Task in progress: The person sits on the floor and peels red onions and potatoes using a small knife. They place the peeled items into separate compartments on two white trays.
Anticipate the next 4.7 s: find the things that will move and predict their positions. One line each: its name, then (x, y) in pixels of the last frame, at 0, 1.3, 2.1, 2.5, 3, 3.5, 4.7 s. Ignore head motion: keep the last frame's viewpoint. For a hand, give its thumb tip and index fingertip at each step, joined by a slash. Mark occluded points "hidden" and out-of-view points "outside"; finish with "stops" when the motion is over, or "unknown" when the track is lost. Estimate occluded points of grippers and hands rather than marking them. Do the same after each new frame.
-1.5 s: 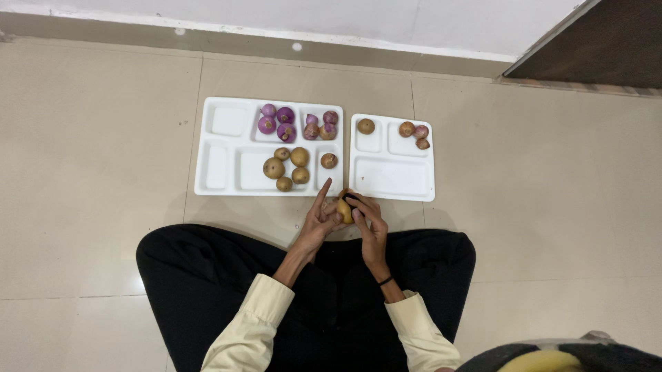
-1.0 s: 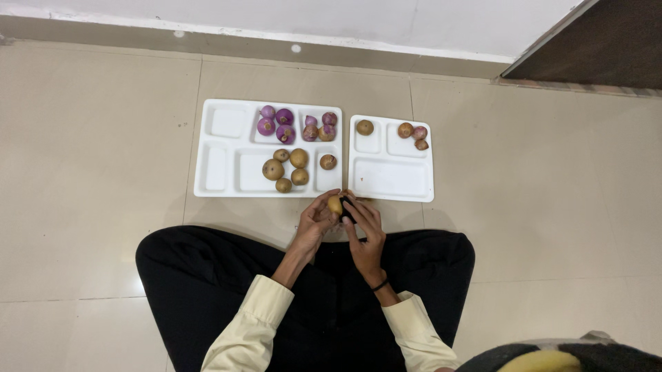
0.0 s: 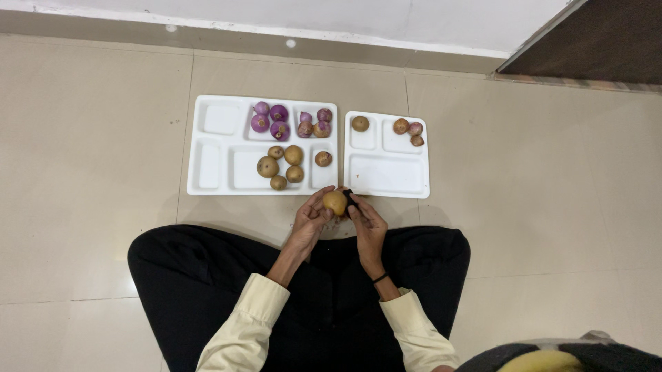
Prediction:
left hand: (334, 210)/(333, 188) (338, 213)/(328, 183) (331, 206)/(333, 201) (339, 213)/(341, 193) (340, 216)/(344, 195) (332, 214)/(340, 200) (333, 227)/(342, 196)
right hand: (349, 209)/(352, 195) (333, 222)/(351, 193) (351, 209)/(356, 192) (340, 216)/(341, 204) (357, 205)/(358, 195) (340, 220)/(341, 210) (351, 209)/(351, 199)

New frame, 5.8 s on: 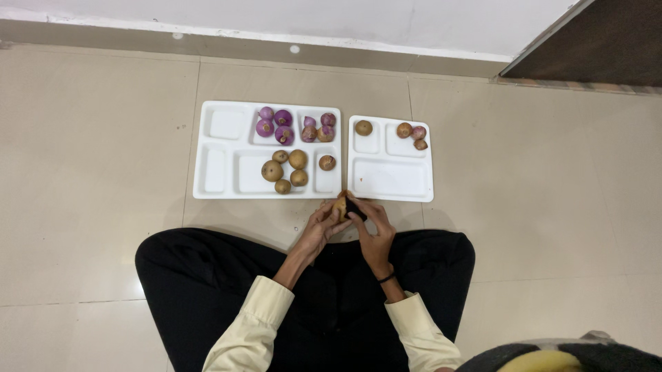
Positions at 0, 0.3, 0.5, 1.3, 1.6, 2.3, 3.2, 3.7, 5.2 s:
yellow-brown potato: (339, 209) (344, 208) (345, 208) (340, 205) (341, 206) (340, 213) (339, 201) (351, 215) (355, 221)
small black peeling tool: (354, 209) (355, 208) (363, 207) (352, 209) (369, 204) hidden (349, 212) (361, 210) (361, 209)
left hand: (338, 206)/(348, 199) (345, 212)/(347, 198) (344, 211)/(347, 198) (333, 207)/(340, 197) (332, 205)/(341, 194) (341, 212)/(347, 202) (335, 208)/(338, 196) (347, 219)/(349, 204) (351, 222)/(356, 211)
right hand: (352, 214)/(356, 201) (355, 214)/(357, 203) (358, 213)/(362, 201) (356, 214)/(356, 203) (381, 211)/(375, 201) (344, 223)/(338, 211) (343, 222)/(336, 207) (367, 210)/(354, 197) (366, 210)/(355, 201)

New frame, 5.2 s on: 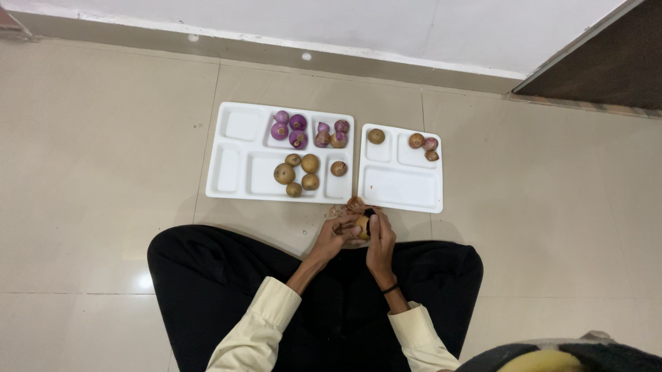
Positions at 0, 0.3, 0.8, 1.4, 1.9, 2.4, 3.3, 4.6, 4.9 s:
yellow-brown potato: (362, 226) (357, 213) (360, 220) (361, 221) (358, 218) (360, 219) (358, 220) (361, 211) (368, 202)
small black peeling tool: (369, 215) (394, 216) (371, 212) (372, 217) (370, 216) (372, 216) (368, 219) (406, 206) (396, 208)
left hand: (359, 227)/(363, 217) (350, 215)/(356, 209) (355, 223)/(358, 210) (359, 224)/(359, 210) (356, 222)/(356, 208) (358, 223)/(356, 211) (359, 222)/(358, 216) (356, 211)/(362, 199) (368, 213)/(366, 188)
right hand: (374, 215)/(364, 207) (398, 210)/(391, 204) (374, 216)/(371, 205) (375, 219)/(373, 210) (377, 218)/(373, 209) (375, 218)/(375, 210) (368, 227)/(368, 218) (412, 208)/(405, 199) (398, 205)/(395, 197)

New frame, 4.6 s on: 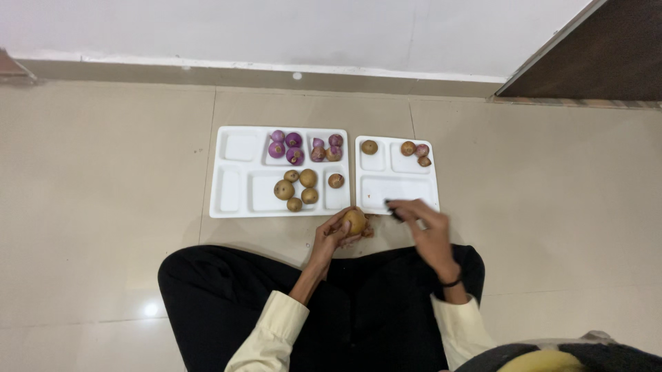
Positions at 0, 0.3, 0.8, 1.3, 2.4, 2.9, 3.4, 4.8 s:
small black peeling tool: (395, 212) (387, 215) (357, 223) (366, 213) (369, 221) (371, 223) (372, 224) (377, 219)
left hand: (348, 221)/(354, 208) (360, 221)/(357, 198) (353, 224)/(352, 202) (357, 238)/(357, 208) (350, 225)/(357, 206) stops
right hand: (401, 213)/(393, 205) (389, 212)/(385, 204) (358, 228)/(355, 215) (369, 215)/(365, 206) (369, 218)/(366, 209) (369, 218)/(369, 210) (370, 219)/(369, 211) (372, 218)/(376, 204)

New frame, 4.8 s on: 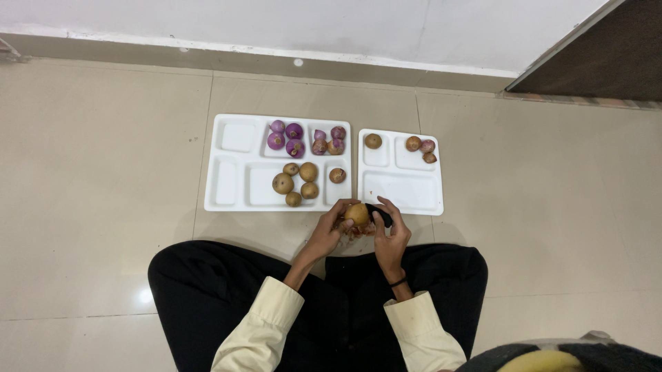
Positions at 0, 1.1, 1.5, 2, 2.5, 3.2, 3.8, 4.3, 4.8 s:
yellow-brown potato: (357, 214) (353, 214) (353, 213) (356, 215) (351, 202) (351, 206) (350, 206) (348, 206) (356, 211)
left hand: (353, 221)/(358, 203) (348, 214)/(357, 202) (351, 215)/(358, 202) (355, 221)/(359, 203) (344, 202)/(349, 187) (353, 216)/(345, 198) (357, 223)/(340, 195) (353, 215)/(340, 203) (355, 221)/(348, 204)
right hand: (374, 212)/(379, 198) (376, 215)/(373, 208) (372, 214)/(375, 205) (367, 211)/(365, 205) (388, 210)/(389, 202) (365, 216)/(368, 206) (363, 216)/(366, 206) (363, 215)/(366, 206) (371, 215)/(371, 207)

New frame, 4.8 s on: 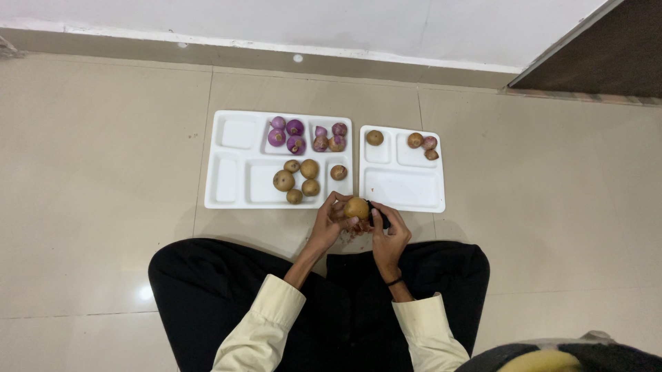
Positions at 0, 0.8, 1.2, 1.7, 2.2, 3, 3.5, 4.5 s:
small black peeling tool: (376, 215) (366, 221) (379, 212) (371, 212) (350, 215) (370, 211) (370, 210) (355, 209)
left hand: (356, 219)/(349, 201) (354, 213)/(345, 200) (354, 207)/(351, 201) (351, 208)/(356, 193) (347, 204)/(350, 190) (354, 214)/(358, 196) (355, 219)/(348, 186) (358, 221)/(344, 182)
right hand: (372, 213)/(373, 205) (365, 218)/(366, 211) (377, 210)/(377, 205) (365, 217)/(364, 209) (360, 221)/(352, 212) (376, 209)/(376, 199) (371, 208)/(370, 200) (364, 214)/(362, 205)

